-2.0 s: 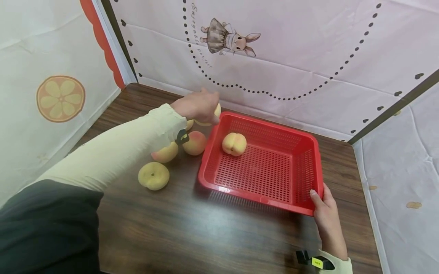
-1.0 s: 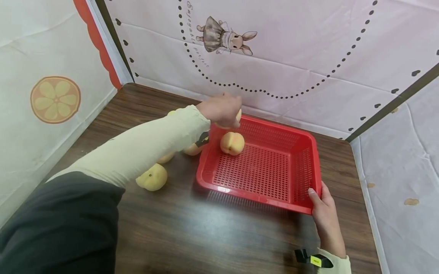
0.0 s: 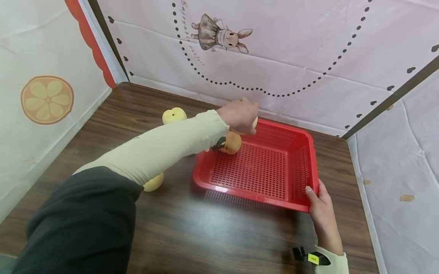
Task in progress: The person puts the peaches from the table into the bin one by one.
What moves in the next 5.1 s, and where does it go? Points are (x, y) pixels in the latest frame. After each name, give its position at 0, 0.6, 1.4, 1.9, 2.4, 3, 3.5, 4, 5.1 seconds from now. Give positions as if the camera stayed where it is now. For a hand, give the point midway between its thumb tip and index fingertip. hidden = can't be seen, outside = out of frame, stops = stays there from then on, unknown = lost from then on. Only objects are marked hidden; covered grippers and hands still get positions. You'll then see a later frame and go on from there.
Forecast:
yellow peach with pink blush: (249, 122) (257, 126) (266, 129) (268, 131) (268, 134) hidden hidden hidden hidden
left hand: (243, 124) (251, 128) (260, 131) (263, 132) (264, 131) (262, 137) (261, 141) (259, 142) (255, 146)

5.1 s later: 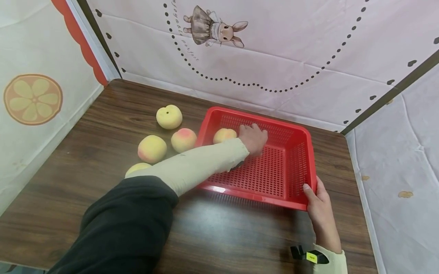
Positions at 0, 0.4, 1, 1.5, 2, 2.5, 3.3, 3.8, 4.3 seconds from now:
left hand: (252, 144) (251, 145) (249, 145) (248, 147) (246, 148) (247, 147) (258, 149) (262, 145) (246, 140)

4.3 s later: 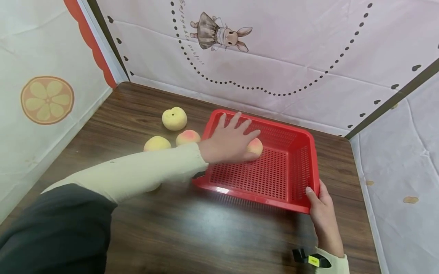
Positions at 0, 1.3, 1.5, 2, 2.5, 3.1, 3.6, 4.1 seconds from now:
left hand: (249, 142) (167, 142) (163, 144) (162, 146) (159, 148) (158, 145) (157, 143) (157, 138)

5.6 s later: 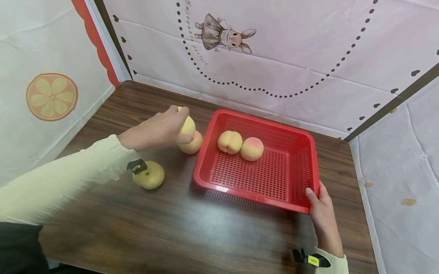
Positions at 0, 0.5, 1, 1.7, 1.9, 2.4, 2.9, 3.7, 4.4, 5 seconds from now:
yellow peach with small pink patch: (184, 129) (198, 131) (212, 131) (227, 132) (230, 132) (240, 133) (252, 135) (271, 139) (283, 143) (292, 145)
left hand: (177, 132) (194, 132) (210, 132) (224, 133) (225, 135) (234, 135) (247, 138) (268, 142) (279, 145) (288, 147)

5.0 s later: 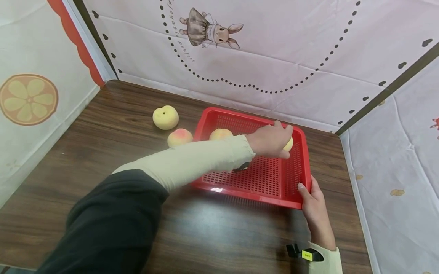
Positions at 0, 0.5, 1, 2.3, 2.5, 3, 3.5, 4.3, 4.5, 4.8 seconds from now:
yellow peach with small pink patch: (283, 142) (288, 143) (287, 141) (281, 146) (280, 147) (276, 148) (274, 149) stops
left hand: (278, 144) (283, 144) (283, 141) (276, 147) (274, 147) (271, 149) (268, 150) stops

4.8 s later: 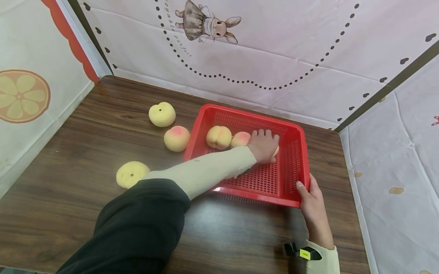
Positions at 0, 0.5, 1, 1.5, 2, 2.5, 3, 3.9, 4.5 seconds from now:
left hand: (266, 149) (265, 149) (266, 148) (272, 148) (273, 146) (262, 141) (225, 129) (144, 149) (145, 169)

